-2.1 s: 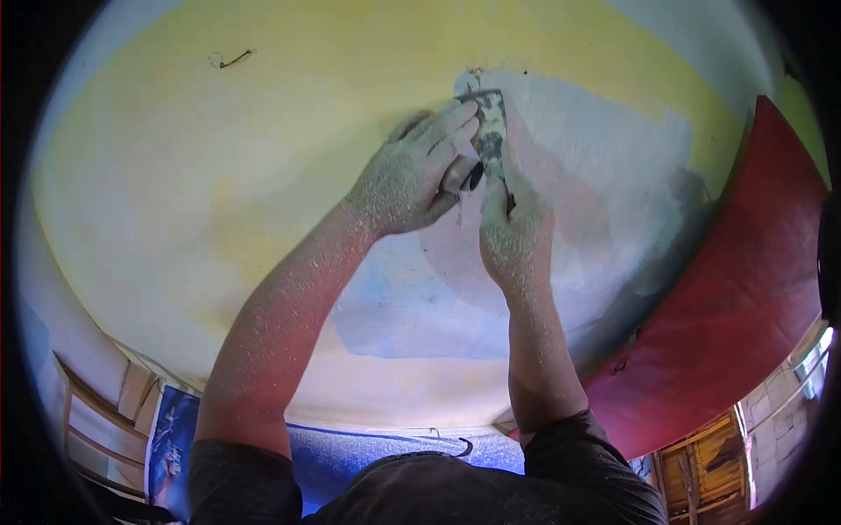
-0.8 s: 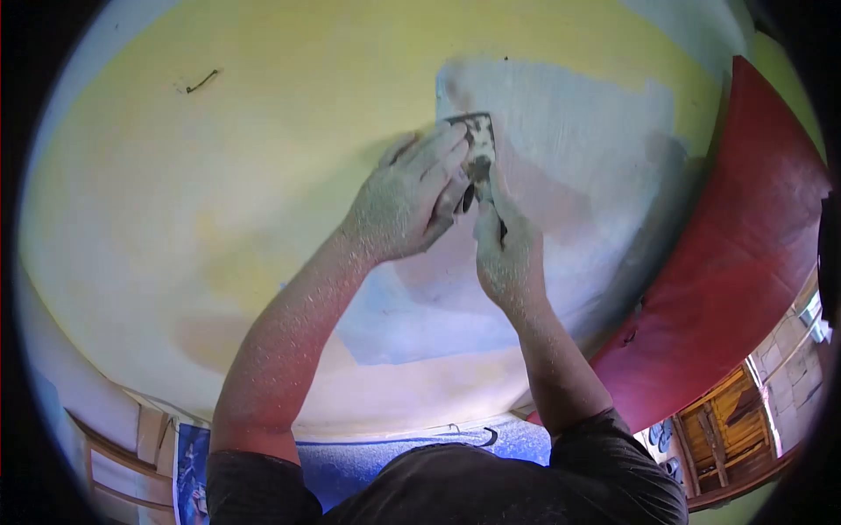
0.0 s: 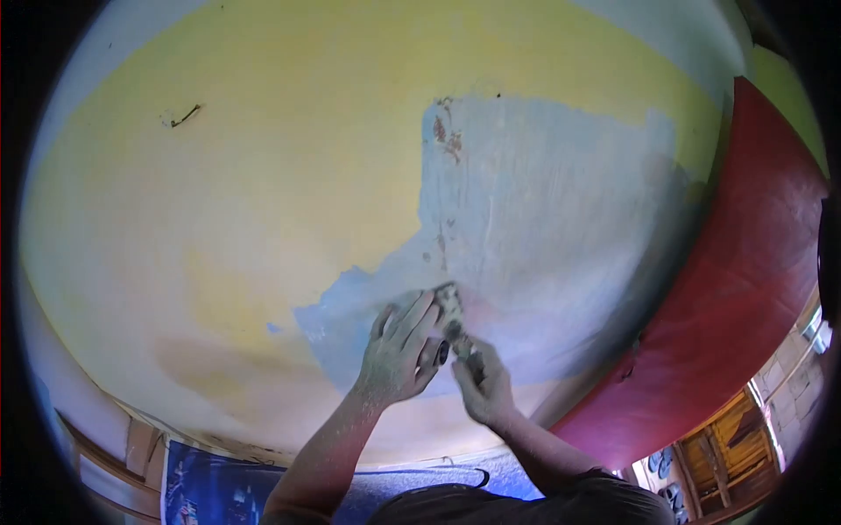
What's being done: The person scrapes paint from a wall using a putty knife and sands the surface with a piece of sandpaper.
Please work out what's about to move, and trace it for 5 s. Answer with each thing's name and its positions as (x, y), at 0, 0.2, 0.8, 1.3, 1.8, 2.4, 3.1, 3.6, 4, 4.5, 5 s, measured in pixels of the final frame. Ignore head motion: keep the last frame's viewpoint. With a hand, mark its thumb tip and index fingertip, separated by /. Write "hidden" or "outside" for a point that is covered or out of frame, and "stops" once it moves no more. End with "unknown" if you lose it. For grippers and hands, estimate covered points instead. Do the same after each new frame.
metal putty knife: (453, 325) (454, 354) (507, 313) (449, 294) (439, 292) (446, 282) (445, 266) (443, 266) (441, 258) (440, 289) (439, 282)
rolled piece of sandpaper: (435, 352) (445, 365) (391, 355) (310, 354) (314, 357) stops
left hand: (431, 353)/(433, 307) (438, 373)/(436, 322) (404, 358)/(384, 303) (306, 365)/(288, 310) (309, 366)/(292, 312) (309, 366)/(292, 312) (310, 367)/(292, 312) stops
right hand: (458, 364)/(467, 336) (462, 390)/(464, 362) (502, 358)/(510, 322) (453, 334)/(456, 302) (441, 333)/(442, 300) (449, 323)/(449, 296) (446, 309)/(447, 280) (439, 310)/(444, 281) (439, 303)/(443, 271) (437, 330)/(439, 300) (438, 324)/(439, 294)

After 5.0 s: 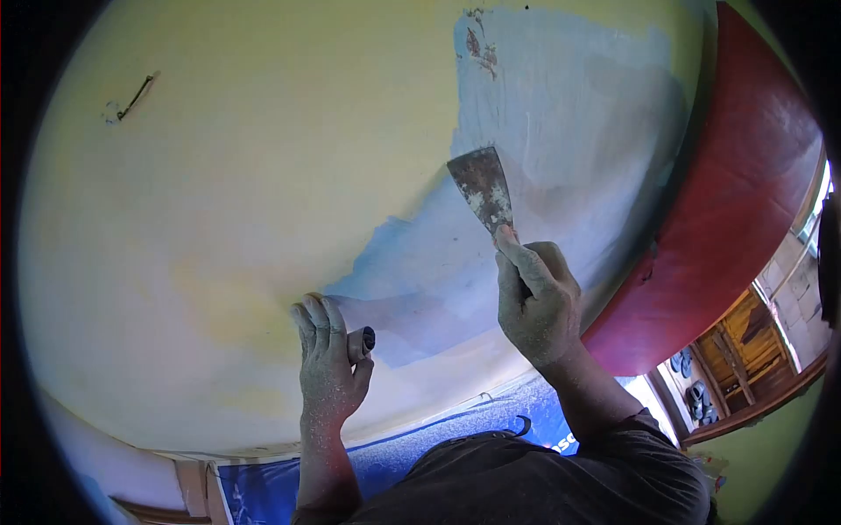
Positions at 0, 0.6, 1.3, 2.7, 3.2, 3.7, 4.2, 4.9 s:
metal putty knife: (495, 215) (502, 230) (502, 214) (505, 201) (509, 173) (510, 168) (508, 194) (503, 198)
right hand: (504, 261)/(501, 228) (505, 280)/(507, 244) (508, 266)/(509, 232) (511, 253)/(511, 216) (522, 222)/(516, 190) (521, 221)/(515, 188) (518, 244)/(516, 209) (510, 249)/(511, 214)

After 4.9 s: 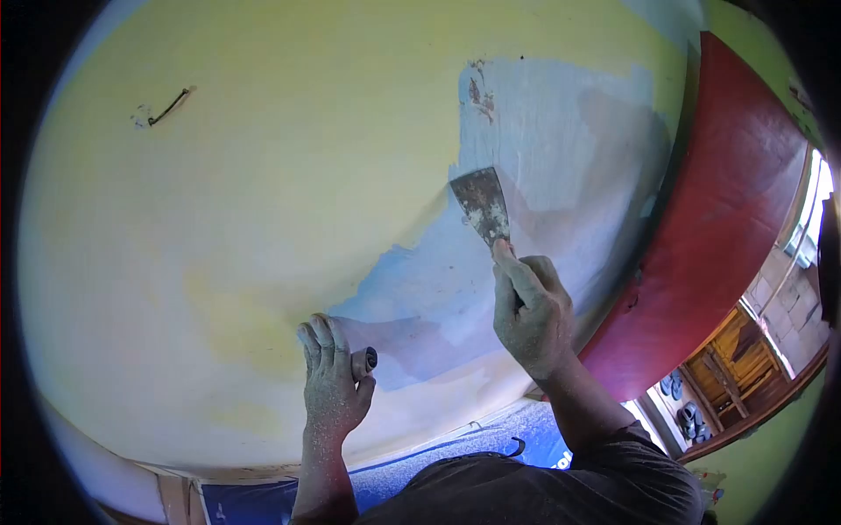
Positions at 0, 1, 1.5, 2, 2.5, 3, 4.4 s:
metal putty knife: (493, 228) (498, 237) (498, 239) (494, 238) (482, 268) (425, 400) (521, 406)
rolled piece of sandpaper: (364, 361) (363, 361) (365, 360) (363, 361) (369, 361) hidden (533, 104)
left hand: (359, 373)/(330, 318) (359, 372)/(328, 317) (360, 372)/(329, 319) (357, 372)/(326, 319) (371, 375)/(336, 322) (472, 423)/(470, 406) (502, 108)/(517, 88)
right hand: (499, 273)/(499, 242) (504, 280)/(502, 251) (507, 280)/(505, 250) (499, 285)/(501, 255) (486, 311)/(491, 283) (433, 428)/(445, 409) (523, 432)/(526, 417)

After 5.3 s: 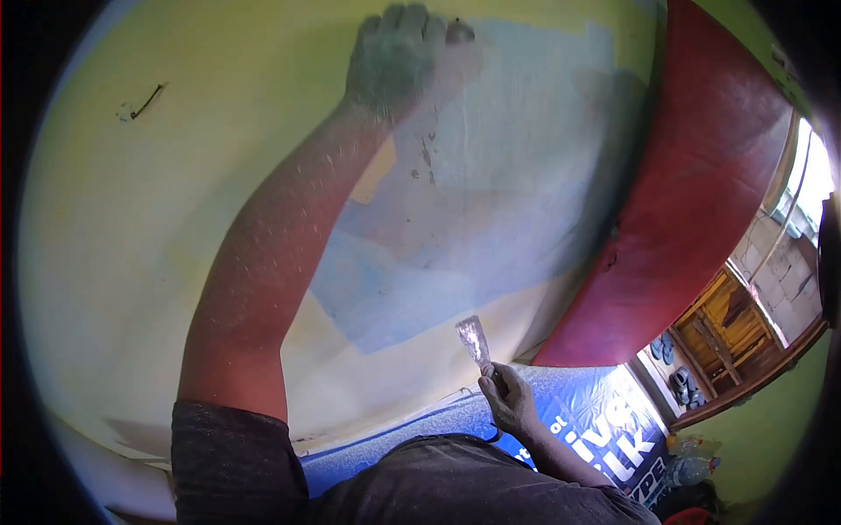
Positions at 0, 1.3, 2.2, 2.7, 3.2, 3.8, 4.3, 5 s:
metal putty knife: (480, 354) (453, 367) (462, 356) (451, 365) (480, 349) (497, 351) (481, 355) (530, 336)
left hand: (430, 49)/(436, 29) (469, 348)/(470, 342) (478, 340)/(475, 336) (485, 337)/(481, 328) (486, 327)/(488, 323) (486, 332)/(486, 329) (501, 335)/(503, 328) (499, 326)/(497, 330)
right hand: (481, 382)/(488, 369) (463, 396)/(468, 382) (474, 386)/(480, 378) (460, 385)/(464, 371) (493, 370)/(496, 356) (503, 374)/(508, 362) (500, 382)/(501, 370) (539, 360)/(547, 350)

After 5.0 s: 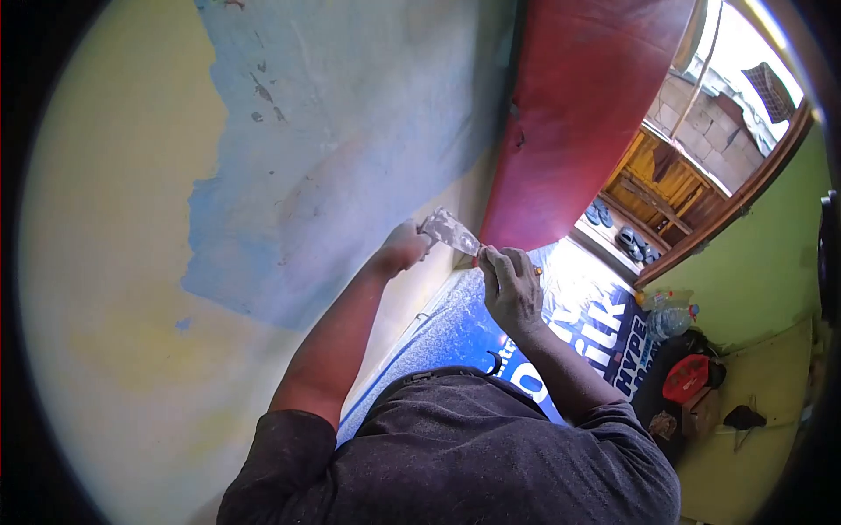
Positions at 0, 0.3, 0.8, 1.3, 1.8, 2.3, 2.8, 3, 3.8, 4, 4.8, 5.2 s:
metal putty knife: (464, 241) (457, 250) (450, 246) (451, 214) (311, 171) (268, 139) (271, 161) (271, 141) (260, 159) (260, 160) (267, 192) (259, 174)
rolled piece of sandpaper: hidden (394, 241) (403, 234) (395, 253) (292, 299) (242, 350) (235, 348) (235, 345) (205, 267) (173, 305) (190, 328) (195, 327)
left hand: (428, 243)/(427, 247) (418, 245)/(416, 248) (431, 235)/(434, 241) (415, 253)/(412, 258) (296, 274)/(284, 256) (249, 320)/(233, 322) (241, 314)/(229, 317) (242, 313)/(230, 312) (217, 247)/(185, 221) (200, 263)/(160, 248) (202, 279)/(179, 285) (205, 280)/(182, 290)
right hand: (484, 263)/(489, 251) (474, 271)/(480, 258) (457, 277)/(459, 275) (450, 249)/(459, 226) (331, 211)/(321, 167) (280, 184)/(280, 150) (288, 203)/(280, 165) (291, 187)/(283, 150) (279, 203)/(271, 167) (280, 200)/(272, 160) (283, 234)/(276, 198) (275, 217)/(271, 183)

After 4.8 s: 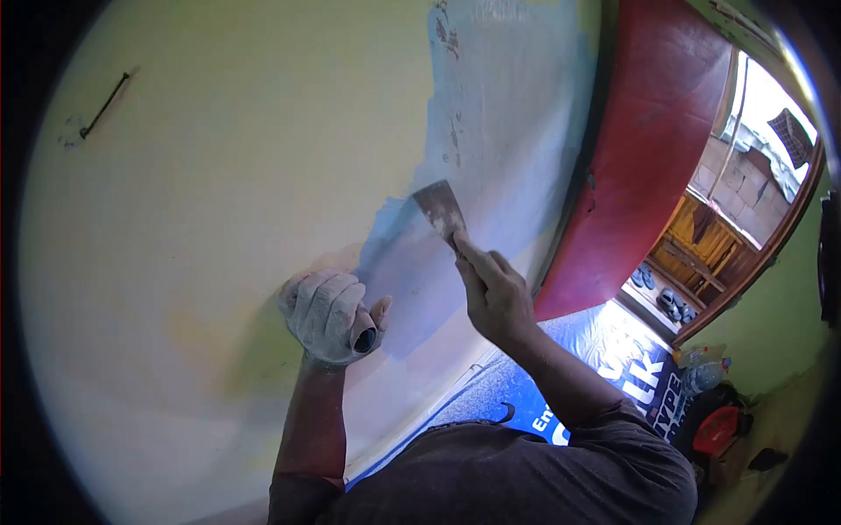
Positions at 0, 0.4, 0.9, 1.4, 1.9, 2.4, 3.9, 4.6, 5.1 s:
metal putty knife: (451, 227) (454, 210) (460, 185) (460, 184) (461, 159) (461, 171) (472, 139) (471, 139) (472, 110)
right hand: (461, 265)/(460, 234) (464, 249)/(463, 220) (471, 222)/(471, 191) (469, 223)/(468, 194) (471, 201)/(471, 169) (471, 212)/(470, 177) (483, 180)/(481, 152) (485, 173)/(481, 143) (489, 151)/(486, 121)

